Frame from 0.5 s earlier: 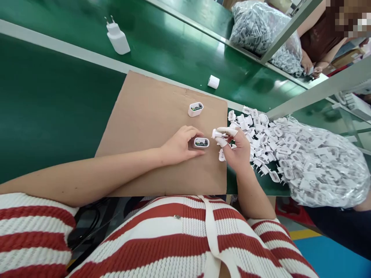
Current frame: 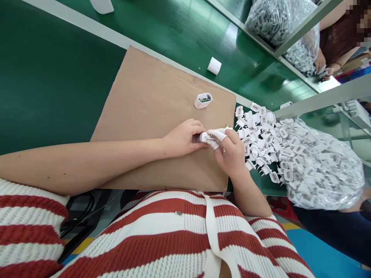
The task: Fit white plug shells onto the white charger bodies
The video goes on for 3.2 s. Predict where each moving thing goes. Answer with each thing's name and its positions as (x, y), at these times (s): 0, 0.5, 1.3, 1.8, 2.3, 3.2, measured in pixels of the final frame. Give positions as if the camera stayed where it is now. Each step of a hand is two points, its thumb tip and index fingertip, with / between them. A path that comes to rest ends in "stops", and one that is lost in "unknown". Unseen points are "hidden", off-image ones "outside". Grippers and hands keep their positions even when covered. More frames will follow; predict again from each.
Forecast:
white charger body: (198, 138) (198, 139) hidden hidden (137, 4) (137, 4)
white plug shell: (205, 137) (204, 138) hidden hidden outside outside
white charger body: (214, 66) (214, 66) (214, 66) (187, 35) (194, 12) (209, 136)
white plug shell: hidden hidden hidden (222, 134) (231, 137) (232, 128)
right hand: (215, 141)/(208, 131) (219, 140)/(209, 134) (236, 137)/(237, 126) (225, 134)/(226, 129) (231, 135)/(238, 126) (236, 134)/(238, 127)

